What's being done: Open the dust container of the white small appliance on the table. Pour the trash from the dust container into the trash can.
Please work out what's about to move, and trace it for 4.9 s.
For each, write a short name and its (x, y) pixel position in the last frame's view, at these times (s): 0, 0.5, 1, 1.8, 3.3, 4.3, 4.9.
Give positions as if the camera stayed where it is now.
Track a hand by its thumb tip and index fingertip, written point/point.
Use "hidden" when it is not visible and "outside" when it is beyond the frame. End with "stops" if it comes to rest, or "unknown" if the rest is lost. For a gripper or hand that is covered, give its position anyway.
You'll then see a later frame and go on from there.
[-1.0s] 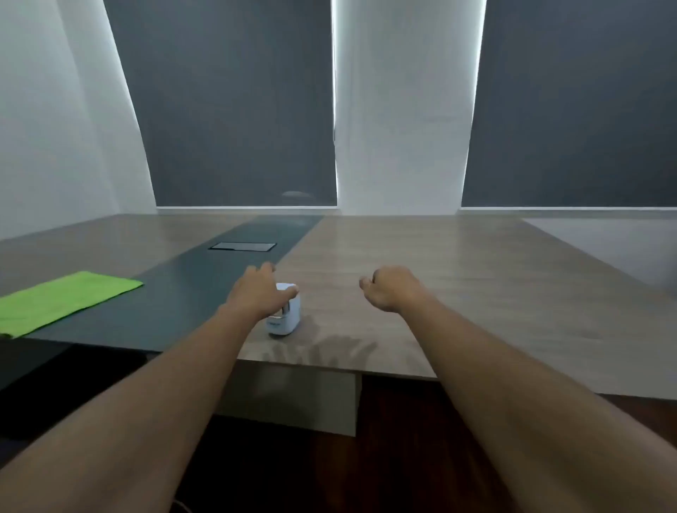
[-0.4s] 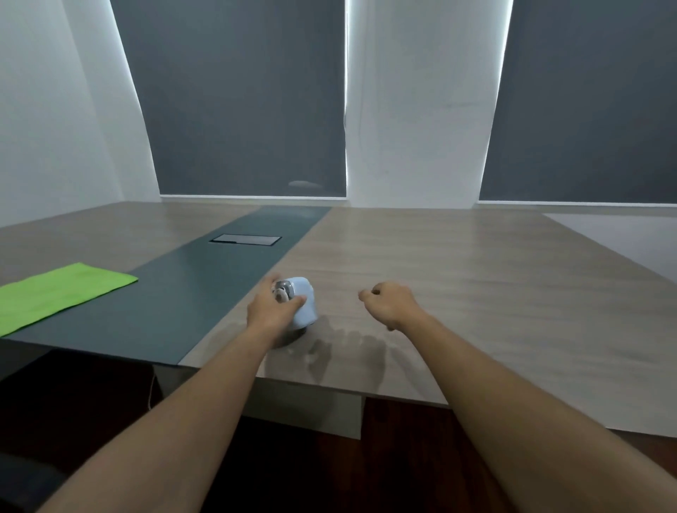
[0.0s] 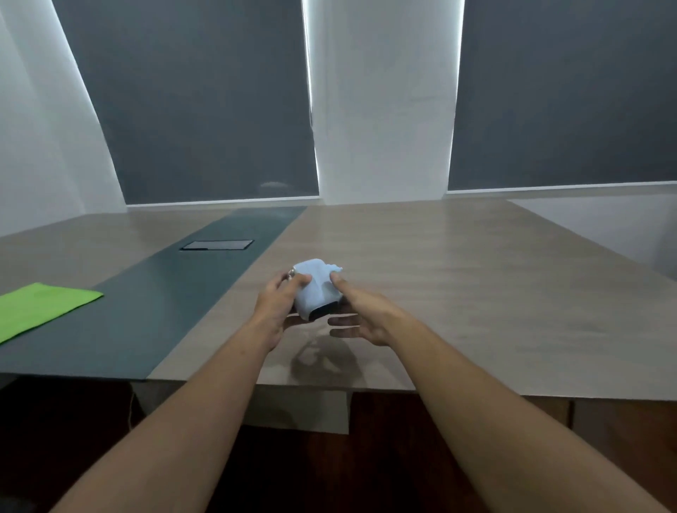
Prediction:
white-blue pencil sharpener appliance: (315, 289) (355, 288) (353, 306) (356, 314) stops
small translucent dust container: hidden (378, 297) (417, 301) (572, 324) outside outside outside
left hand: (310, 280)/(307, 273) (348, 280)/(342, 268) (361, 308)/(345, 278) (496, 293)/(460, 272) outside outside outside
right hand: (328, 275)/(325, 301) (376, 281)/(371, 295) (428, 301)/(430, 289) (601, 330)/(596, 312) outside outside outside

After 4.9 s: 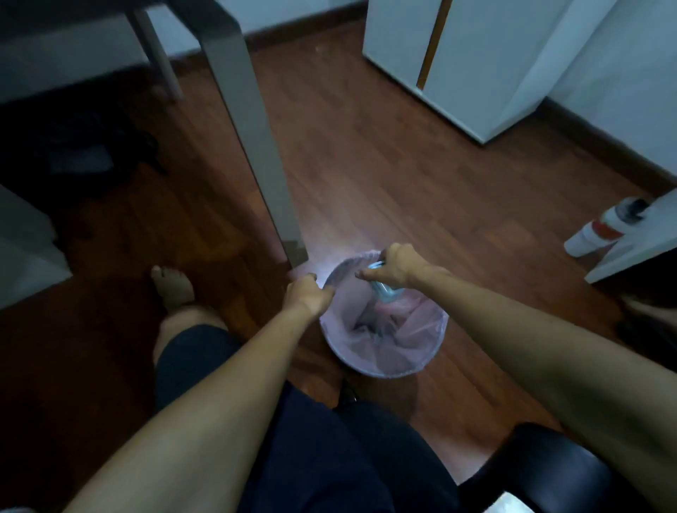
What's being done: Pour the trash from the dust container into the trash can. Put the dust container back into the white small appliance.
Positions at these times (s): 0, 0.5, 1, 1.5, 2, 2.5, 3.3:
small translucent dust container: (384, 281) (258, 46) hidden outside hidden hidden hidden
left hand: (334, 286)/(316, 279) (133, 97)/(135, 95) unknown
right hand: (356, 272)/(388, 280) outside/(257, 50) unknown

